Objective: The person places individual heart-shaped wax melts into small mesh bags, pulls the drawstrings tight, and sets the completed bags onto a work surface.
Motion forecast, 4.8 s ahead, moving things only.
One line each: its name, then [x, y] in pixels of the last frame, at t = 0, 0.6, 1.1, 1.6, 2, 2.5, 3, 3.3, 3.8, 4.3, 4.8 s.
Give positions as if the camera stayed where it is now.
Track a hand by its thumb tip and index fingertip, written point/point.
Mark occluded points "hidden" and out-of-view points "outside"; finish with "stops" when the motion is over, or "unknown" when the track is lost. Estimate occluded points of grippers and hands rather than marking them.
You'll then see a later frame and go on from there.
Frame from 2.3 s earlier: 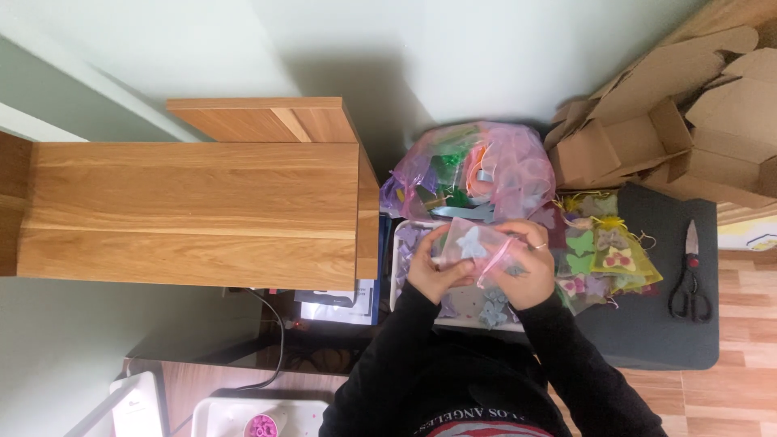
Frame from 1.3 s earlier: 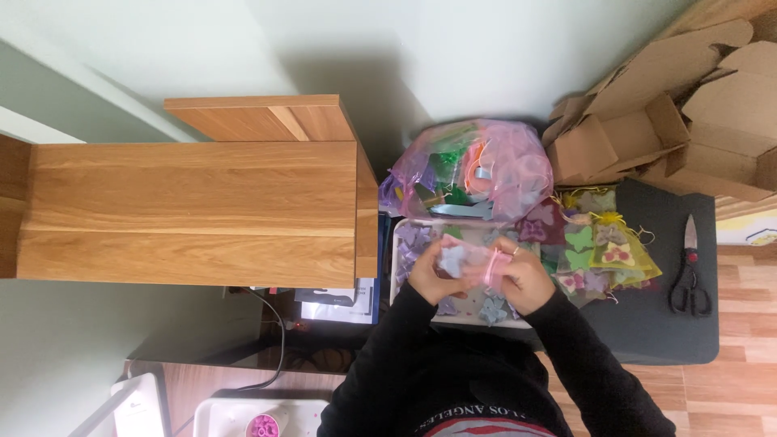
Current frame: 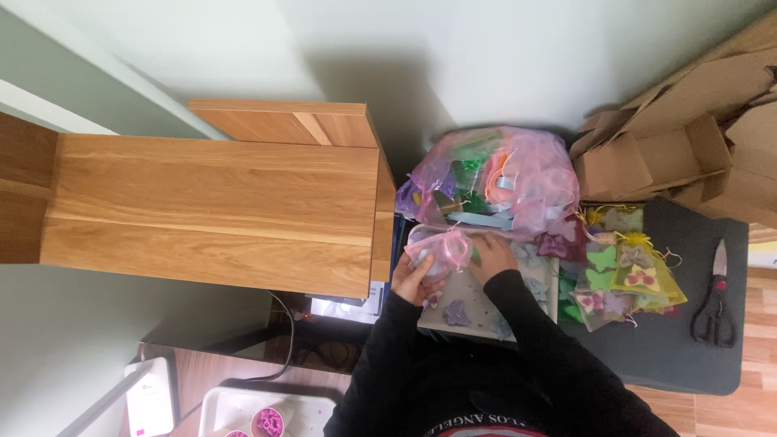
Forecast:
pink mesh drawstring bag: [437, 254] [443, 258] [455, 270] [462, 277] [456, 266] [478, 286] [478, 275] [482, 279] [478, 283] [490, 288] [572, 271]
green butterfly wax melt: [475, 254] [493, 259] [482, 282] [469, 275] [459, 267] [476, 291] [475, 274] [474, 273] [477, 278] [490, 284] [574, 265]
light blue butterfly wax melt: [426, 260] [431, 261] [444, 271] hidden hidden hidden [477, 299] [481, 299] [477, 307] [487, 310] [538, 290]
left hand: [429, 257]/[423, 245] [437, 260]/[431, 245] [458, 281]/[452, 256] [470, 283]/[464, 259] [462, 269]/[455, 249] [461, 278]/[468, 264] [465, 264]/[458, 250] [458, 253]/[459, 247] [428, 248]/[435, 251] [433, 244]/[441, 244] [514, 232]/[518, 229]
right hand: [472, 259]/[473, 238] [500, 269]/[500, 241] [495, 286]/[484, 264] [488, 279]/[477, 263] [480, 283]/[488, 275] [507, 278]/[509, 278] [497, 280]/[515, 256] [514, 264]/[510, 259] [538, 262]/[534, 260] [548, 266]/[532, 265] [579, 279]/[575, 263]

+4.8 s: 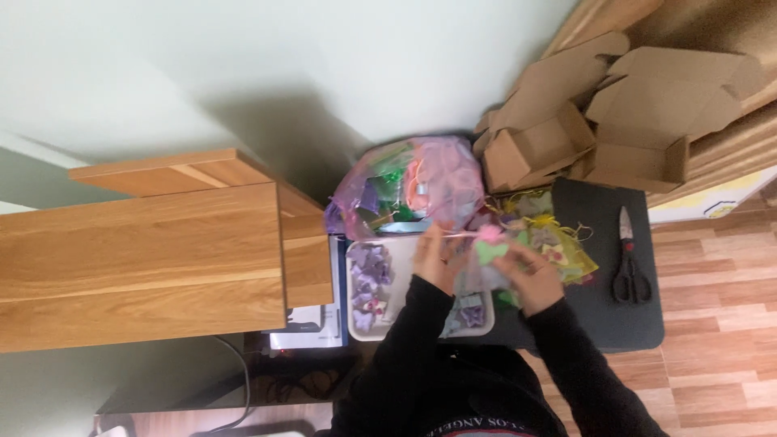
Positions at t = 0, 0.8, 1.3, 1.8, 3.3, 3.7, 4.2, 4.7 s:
pink mesh drawstring bag: [488, 257] [522, 230] [524, 237] stops
green butterfly wax melt: [489, 251] [520, 221] stops
light blue butterfly wax melt: [458, 282] [525, 242] stops
purple mesh drawstring bag: hidden hidden hidden [368, 206] [398, 285] [404, 278] [405, 291] [416, 288]
left hand: [433, 230]/[440, 226] [499, 241]/[494, 231] [442, 243]/[444, 236] [395, 215]/[382, 207] [385, 281]/[386, 270] [386, 295]/[385, 271] [415, 331]/[391, 255] [421, 290]/[411, 270]
right hand: [497, 264]/[494, 249] [533, 223]/[541, 212] [452, 233]/[451, 221] [395, 242]/[388, 227] [405, 290]/[406, 282] [430, 284]/[430, 283] [414, 293]/[409, 287] [459, 280]/[454, 272]

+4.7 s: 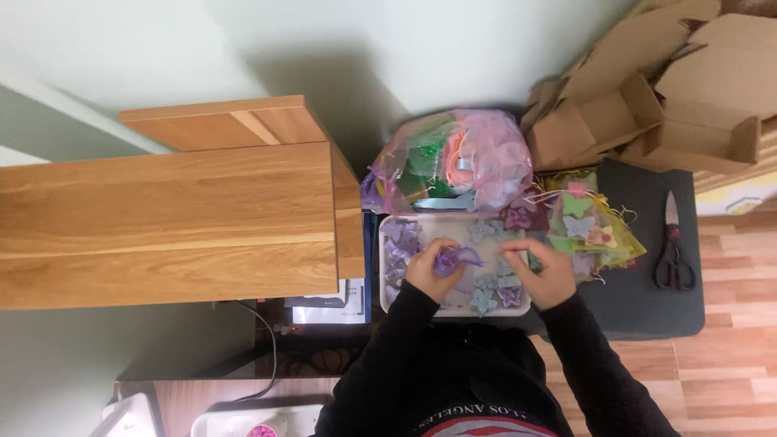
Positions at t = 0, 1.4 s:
left hand: [464, 266]/[456, 245] [441, 260]/[430, 231]
right hand: [507, 257]/[501, 249] [475, 252]/[483, 226]

